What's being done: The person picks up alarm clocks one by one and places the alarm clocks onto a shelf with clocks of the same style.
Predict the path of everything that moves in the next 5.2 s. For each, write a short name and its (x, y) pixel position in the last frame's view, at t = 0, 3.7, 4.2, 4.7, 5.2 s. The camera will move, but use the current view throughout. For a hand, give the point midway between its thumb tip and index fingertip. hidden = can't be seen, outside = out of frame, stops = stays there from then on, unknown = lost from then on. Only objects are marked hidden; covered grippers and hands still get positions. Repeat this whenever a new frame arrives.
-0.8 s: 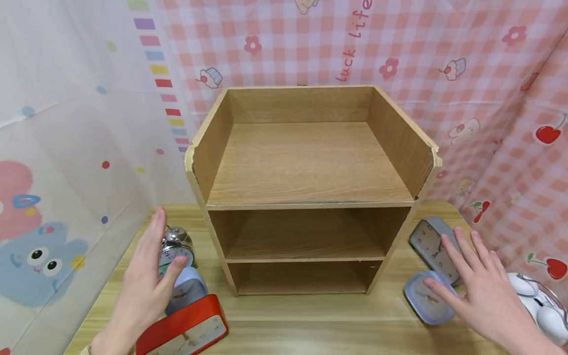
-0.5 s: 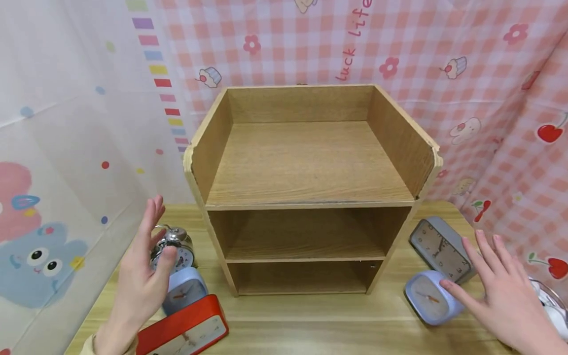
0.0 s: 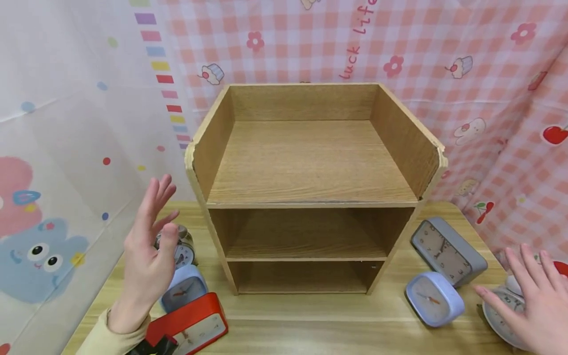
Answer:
white twin-bell alarm clock: (512, 312) hidden (462, 297) hidden hidden
left hand: (172, 198) (199, 147) stops

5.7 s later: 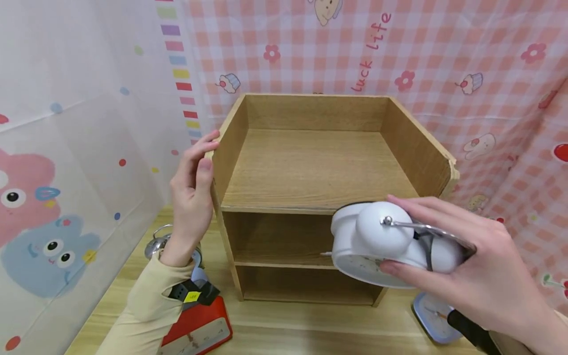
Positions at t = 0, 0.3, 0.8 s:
white twin-bell alarm clock: (382, 245) (365, 214) (333, 173)
right hand: (387, 238) (364, 202) (322, 153)

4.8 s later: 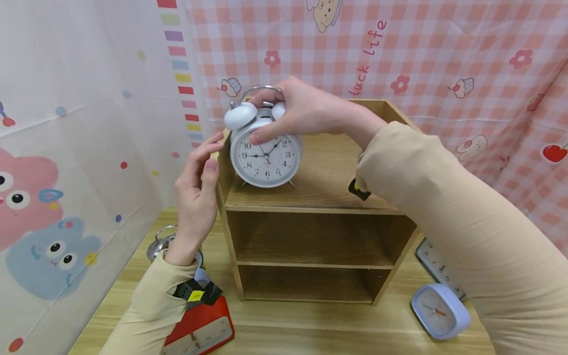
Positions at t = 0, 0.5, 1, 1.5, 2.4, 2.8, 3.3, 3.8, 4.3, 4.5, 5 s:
left hand: (222, 152) (222, 151) (222, 152) (223, 152) (194, 159) (184, 173) (171, 190) (165, 205) (169, 217) (171, 222) (174, 232)
right hand: (249, 130) (250, 105) (265, 96) (297, 98) (397, 130) (426, 143) (437, 154) (429, 167) (426, 171) stops

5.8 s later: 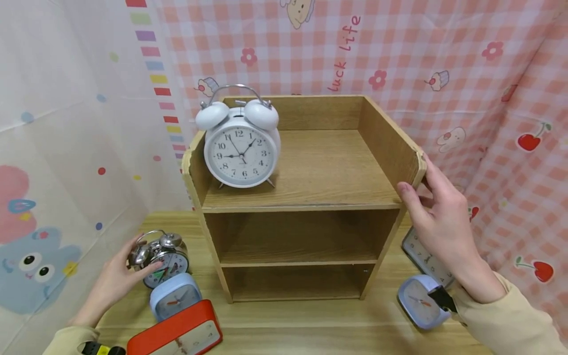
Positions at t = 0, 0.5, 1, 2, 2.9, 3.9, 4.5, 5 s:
chrome twin-bell alarm clock: (162, 261) (163, 261) (163, 261) (160, 257) (138, 249) (123, 254) (136, 258) (156, 256)
left hand: (158, 244) (160, 244) (163, 248) (155, 246) (130, 240) (108, 249) (119, 258) (143, 258)

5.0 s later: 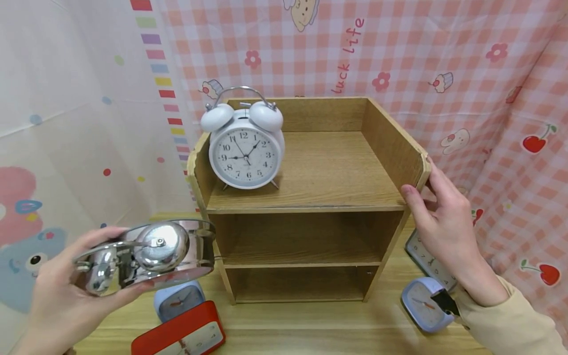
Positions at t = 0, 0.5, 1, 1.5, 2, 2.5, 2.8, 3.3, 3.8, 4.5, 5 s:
chrome twin-bell alarm clock: (162, 256) (206, 244) (259, 223) (311, 192) (340, 171) (352, 161) (356, 160) (358, 154) stops
left hand: (148, 258) (190, 239) (247, 220) (297, 187) (333, 165) (348, 148) (352, 145) (352, 133) (349, 123) stops

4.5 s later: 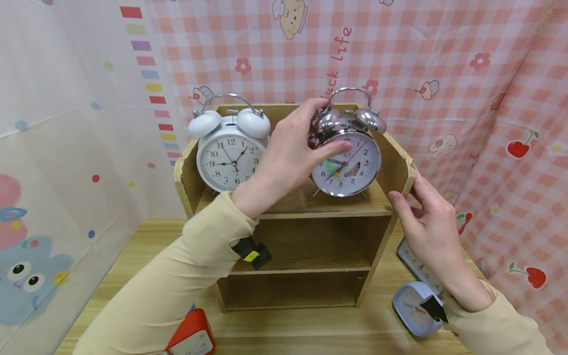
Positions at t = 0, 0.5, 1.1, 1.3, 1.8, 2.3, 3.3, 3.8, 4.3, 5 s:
left hand: (337, 125) (337, 128) (339, 125) (339, 124) (340, 122) (330, 161) (247, 246) (201, 264) (188, 280) (193, 303)

